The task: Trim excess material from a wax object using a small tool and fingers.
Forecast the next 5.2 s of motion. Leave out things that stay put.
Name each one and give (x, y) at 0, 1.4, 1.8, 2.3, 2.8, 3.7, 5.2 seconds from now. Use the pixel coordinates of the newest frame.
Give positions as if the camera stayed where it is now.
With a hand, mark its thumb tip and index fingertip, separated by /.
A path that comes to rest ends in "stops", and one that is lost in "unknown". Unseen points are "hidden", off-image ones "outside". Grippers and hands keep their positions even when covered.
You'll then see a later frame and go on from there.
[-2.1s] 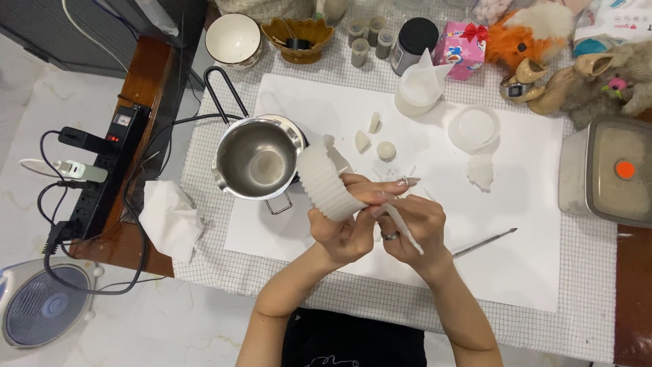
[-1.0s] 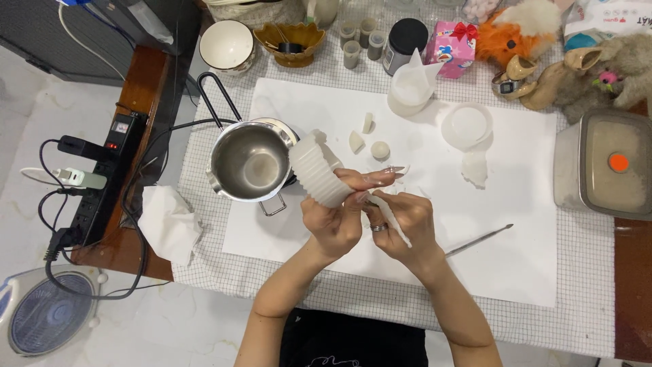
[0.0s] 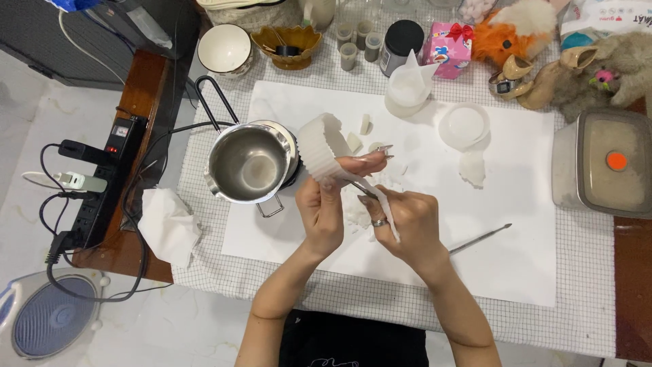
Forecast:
white ribbed curved wax strip: (323, 163) (336, 189) (333, 193) (320, 203) (314, 209) (320, 169) (318, 194)
small metal sculpting tool: (365, 190) (362, 211) hidden hidden hidden (366, 202) hidden
left hand: (328, 176)/(372, 159) (377, 215)/(374, 181) (373, 216)/(382, 205) (367, 223)/(374, 212) (360, 220)/(373, 213) (319, 176)/(347, 138) (364, 213)/(373, 204)
right hand: (366, 191)/(373, 205) (367, 222)/(368, 226) (365, 221)/(359, 202) (367, 224)/(359, 223) (366, 221)/(377, 240) (366, 206)/(389, 234) (369, 211)/(380, 233)

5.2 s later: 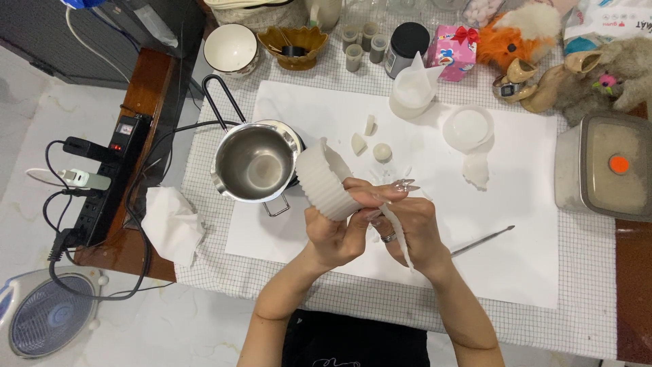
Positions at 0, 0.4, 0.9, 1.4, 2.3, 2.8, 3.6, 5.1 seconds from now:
white ribbed curved wax strip: (328, 192) (325, 190) (324, 187) (332, 181) (327, 182) (331, 159) (339, 184) (342, 191)
left hand: (375, 211)/(383, 202) (372, 203)/(381, 197) (372, 197)/(382, 192) (370, 195)/(379, 194) (373, 190)/(380, 183) (311, 150)/(325, 110) (381, 213)/(372, 177) (392, 222)/(378, 172)
right hand: (377, 209)/(387, 232) (374, 205)/(388, 231) (374, 205)/(393, 232) (374, 206)/(394, 234) (376, 203)/(398, 236) (382, 208)/(405, 240) (381, 208)/(394, 228) (384, 221)/(397, 235)

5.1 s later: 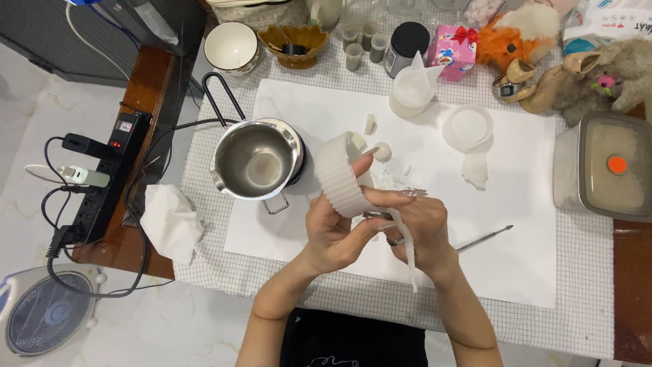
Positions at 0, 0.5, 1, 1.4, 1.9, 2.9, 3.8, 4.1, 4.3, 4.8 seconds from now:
white ribbed curved wax strip: (341, 188) (343, 192) (331, 203) (329, 206) (326, 208) (326, 201) (341, 168) (321, 159) (328, 155) (357, 176)
small metal sculpting tool: (377, 215) hidden hidden hidden hidden hidden hidden (391, 188) (368, 202) (384, 203)
left hand: (391, 219)/(377, 169) (386, 219)/(377, 174) (388, 227)/(386, 211) (391, 224)/(391, 214) (390, 220)/(391, 213) (382, 206)/(391, 200) (337, 185)/(373, 178) (304, 157)/(336, 128) (314, 150)/(324, 111) (359, 196)/(384, 151)
right hand: (383, 219)/(396, 233) (379, 218)/(396, 232) (380, 228)/(391, 235) (381, 228)/(394, 237) (379, 225)/(393, 237) (374, 209)/(391, 228) (373, 207)/(397, 220) (393, 187)/(415, 215) (385, 211)/(406, 229) (387, 211)/(393, 221)

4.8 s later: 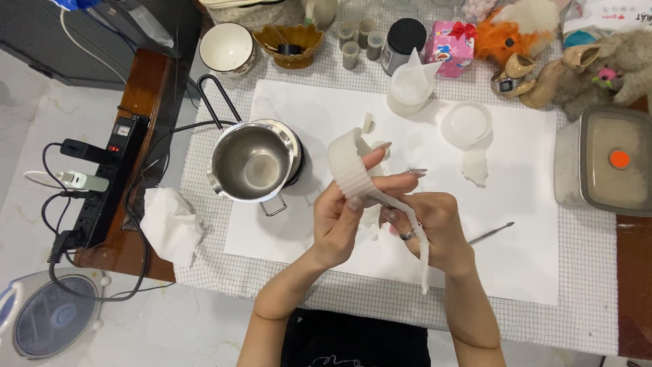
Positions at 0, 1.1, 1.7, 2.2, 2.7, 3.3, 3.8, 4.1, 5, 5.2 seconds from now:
white ribbed curved wax strip: (351, 176) (330, 188) (338, 189) (330, 198) (319, 209) (315, 214) (317, 189) (326, 163) (332, 197) (327, 203)
left hand: (353, 197)/(379, 151) (374, 216)/(356, 163) (381, 217)/(373, 168) (380, 223)/(387, 213) (378, 229)/(389, 219) (374, 226)/(389, 213) (370, 199)/(379, 193) (315, 167)/(338, 122) (377, 223)/(369, 191) (381, 224)/(369, 198)
right hand: (384, 211)/(390, 220) (385, 210)/(400, 229) (380, 217)/(392, 225) (380, 220)/(376, 223) (379, 220)/(387, 228) (373, 216)/(391, 237) (376, 206)/(393, 230) (384, 199)/(391, 223) (375, 225)/(390, 239) (370, 225)/(383, 241)

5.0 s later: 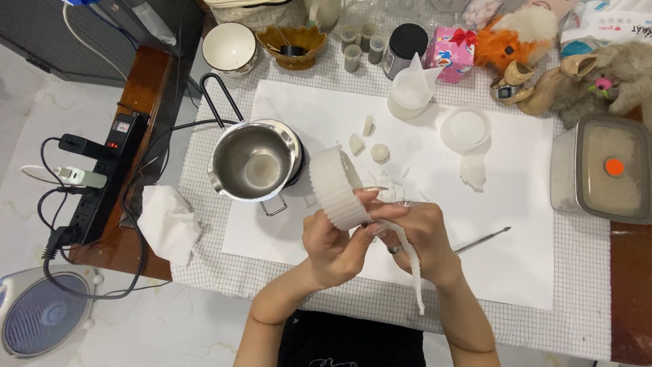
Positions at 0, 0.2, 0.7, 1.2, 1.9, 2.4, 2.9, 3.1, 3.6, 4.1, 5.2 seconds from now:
white ribbed curved wax strip: (335, 198) (330, 204) (315, 218) (318, 214) (339, 170) (343, 180) (340, 185) (334, 188) (321, 189) (317, 189) (342, 168)
left hand: (380, 224)/(373, 193) (383, 226)/(372, 199) (369, 236)/(371, 223) (381, 217)/(385, 213) (345, 189)/(369, 155) (374, 216)/(380, 184) (375, 215)/(374, 197) (378, 215)/(373, 197) (363, 213)/(364, 202) (365, 207)/(367, 200) (371, 197)/(367, 160)
right hand: (376, 227)/(390, 241) (372, 226)/(384, 242) (370, 234)/(375, 244) (374, 219)/(391, 245) (381, 203)/(391, 223) (381, 216)/(386, 226) (381, 217)/(372, 214) (377, 220)/(368, 219) (369, 213)/(373, 227) (371, 208)/(380, 229) (381, 201)/(395, 222)

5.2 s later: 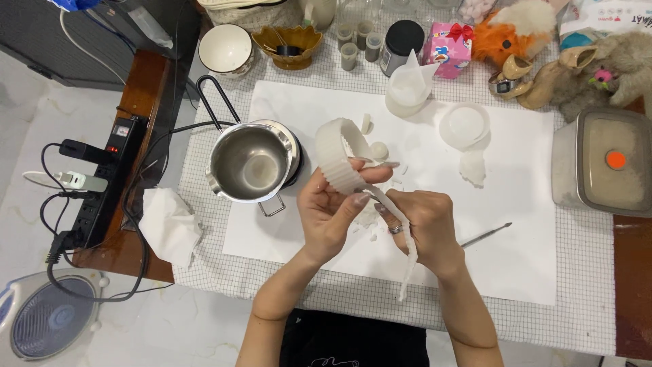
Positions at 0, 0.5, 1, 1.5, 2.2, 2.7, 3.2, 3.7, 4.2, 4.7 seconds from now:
white ribbed curved wax strip: (337, 168) (334, 173) (334, 175) (331, 174) (331, 181) (315, 190) (311, 196) (314, 196) (311, 190) (321, 179)
small metal sculpting tool: (375, 198) (370, 204) (371, 205) (368, 205) (369, 210) hidden hidden hidden hidden hidden
left hand: (366, 196)/(362, 160) (328, 193)/(358, 172) (330, 194)/(358, 170) (328, 196)/(356, 173) (361, 222)/(362, 184) (371, 218)/(358, 205) (369, 216)/(362, 208) (375, 216)/(366, 205) (373, 202)/(367, 200) (364, 198)/(358, 194)
right hand: (377, 200)/(392, 221) (380, 208)/(386, 223) (378, 209)/(381, 214) (377, 212)/(376, 211) (378, 215)/(380, 224) (364, 215)/(368, 228) (368, 217)/(378, 233) (371, 214)/(389, 235) (370, 210)/(380, 226) (370, 202)/(388, 222)

